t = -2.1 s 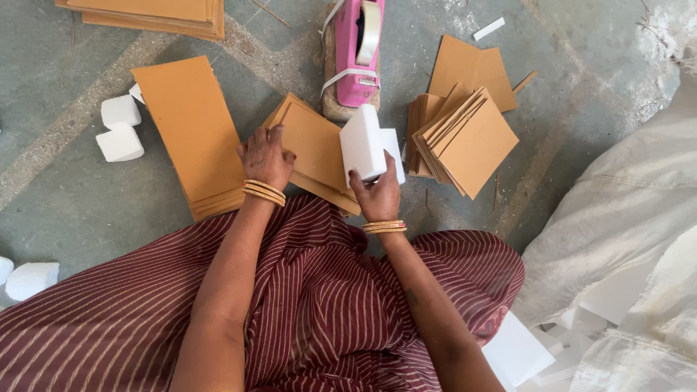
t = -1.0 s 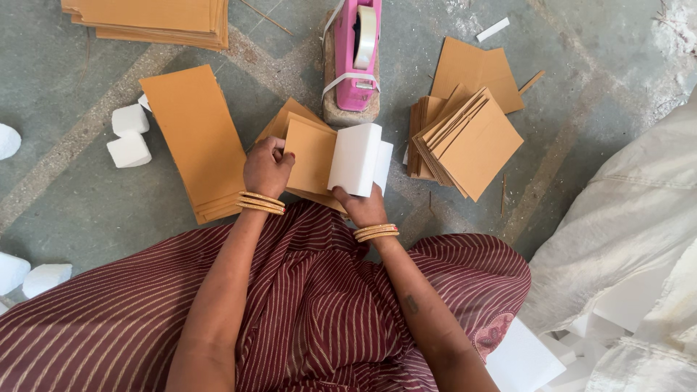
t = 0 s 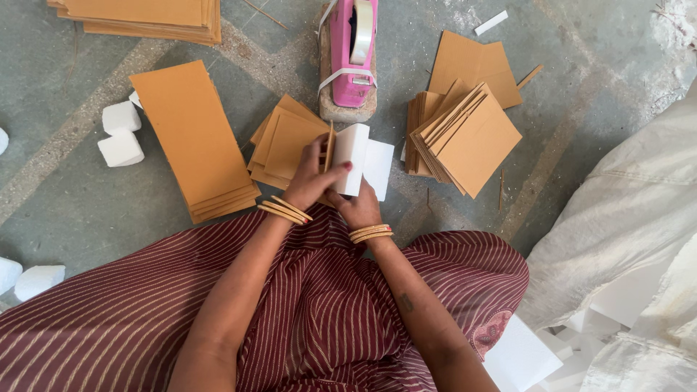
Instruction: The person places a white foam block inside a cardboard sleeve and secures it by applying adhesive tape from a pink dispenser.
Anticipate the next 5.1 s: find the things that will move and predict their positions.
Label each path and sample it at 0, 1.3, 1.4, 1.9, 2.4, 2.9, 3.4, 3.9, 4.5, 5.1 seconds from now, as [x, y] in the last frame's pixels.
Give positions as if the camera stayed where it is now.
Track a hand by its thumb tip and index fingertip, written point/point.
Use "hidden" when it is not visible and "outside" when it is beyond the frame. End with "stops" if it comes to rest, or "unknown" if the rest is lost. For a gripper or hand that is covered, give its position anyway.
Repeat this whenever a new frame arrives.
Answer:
white L-shaped foam block: [356, 160] [322, 155] [327, 157] [334, 134] [337, 147] [339, 149] [354, 154] [335, 173] [339, 165] [340, 154]
brown cardboard sheet: [329, 149] [375, 164] [379, 167] [366, 153] [353, 138] [311, 144] [324, 140] [332, 139] hidden hidden
left hand: [348, 167]/[325, 138] [293, 163]/[283, 151] [297, 166]/[284, 153] [309, 179]/[294, 158] [317, 187]/[301, 156] [299, 192]/[286, 163] [332, 183]/[310, 152] [334, 162]/[321, 143] [339, 141]/[333, 122] [338, 134]/[332, 116]
right hand: [329, 196]/[340, 181] [385, 162]/[384, 159] [388, 160]/[381, 155] [374, 175]/[388, 160] [364, 179]/[377, 163] [356, 179]/[370, 166] [363, 175]/[371, 163] [331, 193]/[332, 195] [332, 189]/[327, 207] [461, 153]/[498, 109]

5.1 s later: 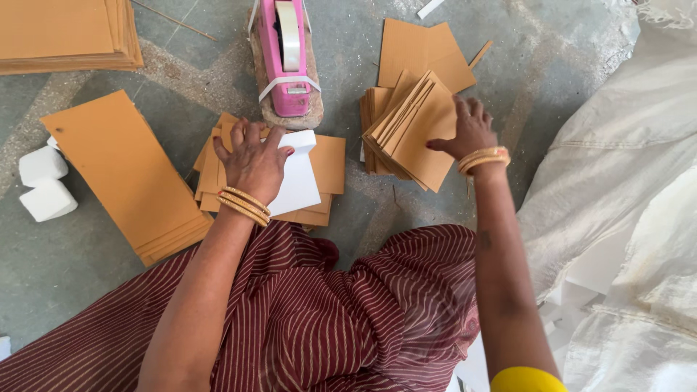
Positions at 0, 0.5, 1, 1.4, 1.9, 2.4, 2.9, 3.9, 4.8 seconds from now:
white L-shaped foam block: [295, 171] [297, 171] [299, 174] [297, 161] [306, 141] [299, 145] [298, 144] [284, 148] [294, 143]
creased brown cardboard sheet: [430, 136] [435, 137] [421, 160] [287, 209] [282, 194] [287, 187] [288, 184] [283, 186] [284, 179]
left hand: [289, 151]/[280, 133] [291, 152]/[282, 132] [297, 152]/[284, 132] [300, 148]/[286, 129] [303, 146]/[292, 131] [297, 165]/[286, 135] [294, 165]/[284, 137] [276, 164]/[266, 138] [284, 155]/[276, 133]
right hand: [426, 148]/[457, 98] [430, 149]/[469, 98] [455, 160]/[474, 140] [315, 190]/[307, 179] [305, 167]/[303, 153] [304, 160]/[312, 117] [301, 160]/[307, 109] [298, 157]/[307, 128] [312, 69]/[311, 76]

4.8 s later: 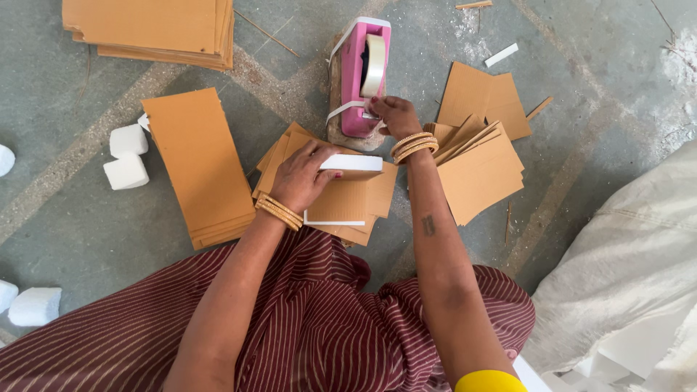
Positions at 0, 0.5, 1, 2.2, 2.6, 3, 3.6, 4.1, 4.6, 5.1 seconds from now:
white L-shaped foam block: [352, 163] [354, 162] [361, 168] [366, 167] [367, 167] [369, 164] [362, 205] [369, 180] [363, 178] [325, 131]
creased brown cardboard sheet: [340, 195] [335, 199] [342, 202] [349, 200] [351, 201] [352, 198] [349, 226] [347, 212] [343, 206] [346, 164]
left hand: [340, 173]/[336, 152] [342, 170]/[339, 150] [347, 175]/[346, 154] [336, 175]/[346, 151] [337, 174]/[344, 156] [341, 170]/[351, 150] [326, 204]/[343, 184] [341, 183]/[350, 162] [340, 182]/[347, 158] [310, 167]/[288, 151]
right hand: [375, 100]/[372, 106] [353, 187]/[350, 189] [370, 191]/[365, 192] [381, 184]/[390, 174] [374, 136]/[388, 108] [367, 133]/[385, 104] [357, 180]/[384, 142] [356, 203]/[411, 152] [342, 189]/[390, 157] [357, 190]/[368, 178]

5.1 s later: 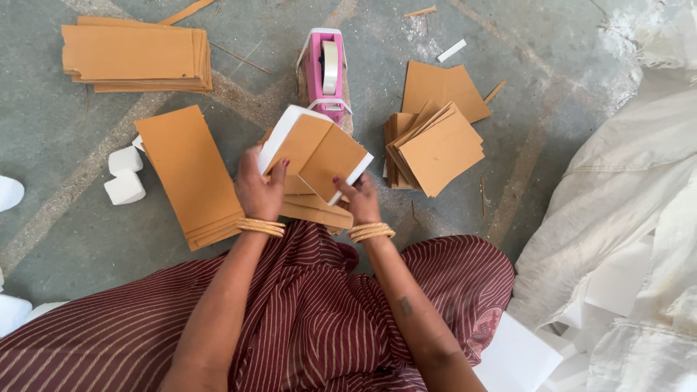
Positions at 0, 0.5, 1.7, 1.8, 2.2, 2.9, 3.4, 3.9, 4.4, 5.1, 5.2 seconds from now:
white L-shaped foam block: [296, 128] [321, 155] [327, 168] [329, 169] [331, 165] [332, 163] [336, 158] [337, 159] [339, 158] [337, 183] [336, 192]
brown cardboard sheet: hidden hidden hidden hidden hidden hidden hidden hidden hidden [331, 173] [317, 176]
creased brown cardboard sheet: [319, 156] [317, 189] [322, 200] [322, 201] [322, 199] [325, 195] [320, 195] [326, 196] [329, 193] [329, 208] [327, 213]
left hand: [286, 159]/[264, 147] [296, 207]/[283, 204] [311, 179]/[305, 155] [313, 178]/[306, 153] [317, 173]/[311, 151] [316, 173]/[312, 154] [314, 166]/[317, 147] [316, 167]/[318, 147] [314, 164]/[315, 150] [314, 188]/[317, 171] [308, 196]/[315, 178]
right hand: [334, 179]/[345, 169] [342, 174]/[336, 141] [344, 181]/[349, 159] [343, 182]/[351, 162] [342, 176]/[347, 155] [346, 106]/[343, 114] [336, 183]/[335, 181] [333, 182]/[367, 154] [347, 136]/[359, 111] [332, 166]/[342, 134] [332, 181]/[348, 139]

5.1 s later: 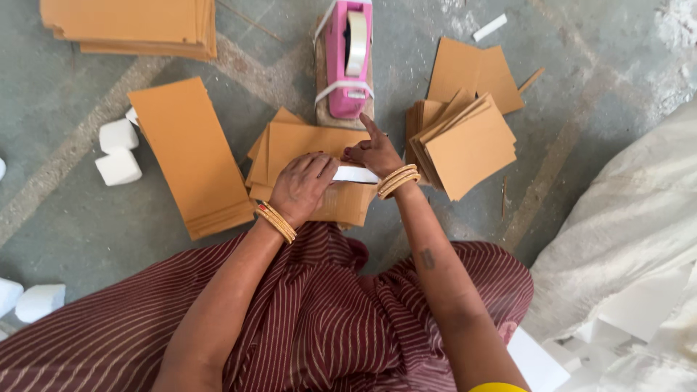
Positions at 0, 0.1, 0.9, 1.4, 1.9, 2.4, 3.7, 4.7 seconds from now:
white L-shaped foam block: [354, 174] [353, 184] [332, 160] [345, 161] [349, 160] [352, 158] [360, 143] [365, 150]
brown cardboard sheet: [348, 163] [332, 166] [336, 147] [331, 158] hidden hidden hidden hidden
creased brown cardboard sheet: [344, 201] [341, 207] [344, 191] [357, 193] [351, 189] [359, 183] [372, 163] [367, 173]
left hand: [329, 178]/[333, 160] [321, 186]/[330, 168] [309, 177]/[300, 159] [342, 203]/[321, 146] [340, 173]/[339, 133] [339, 165]/[333, 132] [345, 156]/[334, 128] [342, 159]/[334, 129]
right hand: [347, 151]/[359, 114] [346, 166]/[365, 120] [360, 164]/[365, 145] [357, 182]/[359, 142] [352, 177]/[356, 144] [376, 138]/[372, 121] [353, 165]/[351, 171] [402, 180]/[402, 169]

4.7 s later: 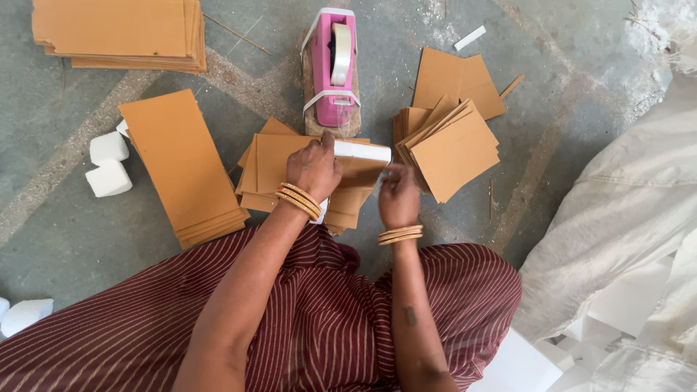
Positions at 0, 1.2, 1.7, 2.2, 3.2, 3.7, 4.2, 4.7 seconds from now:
white L-shaped foam block: [354, 151] [340, 189] [343, 201] [339, 170] [322, 168] [327, 174] [329, 167] [325, 166]
brown cardboard sheet: hidden [336, 176] [349, 184] hidden hidden hidden hidden [319, 156]
creased brown cardboard sheet: [357, 173] [344, 206] [343, 213] [347, 178] [323, 206] [332, 209] [335, 201] [338, 190]
clear tape strip: hidden hidden hidden [342, 206] [315, 226] [323, 226] [335, 216] hidden
left hand: [332, 161]/[323, 131] [331, 197]/[326, 171] [327, 204]/[323, 178] [317, 174]/[308, 166] [314, 200]/[308, 181] [321, 201]/[314, 182] [327, 198]/[318, 185] [284, 208]/[275, 152]
right hand: [391, 180]/[391, 169] [338, 165]/[342, 133] [351, 171]/[357, 143] [372, 170]/[365, 157] [363, 209]/[362, 166] [359, 200]/[362, 183] [363, 190]/[361, 169] [354, 168]/[362, 134]

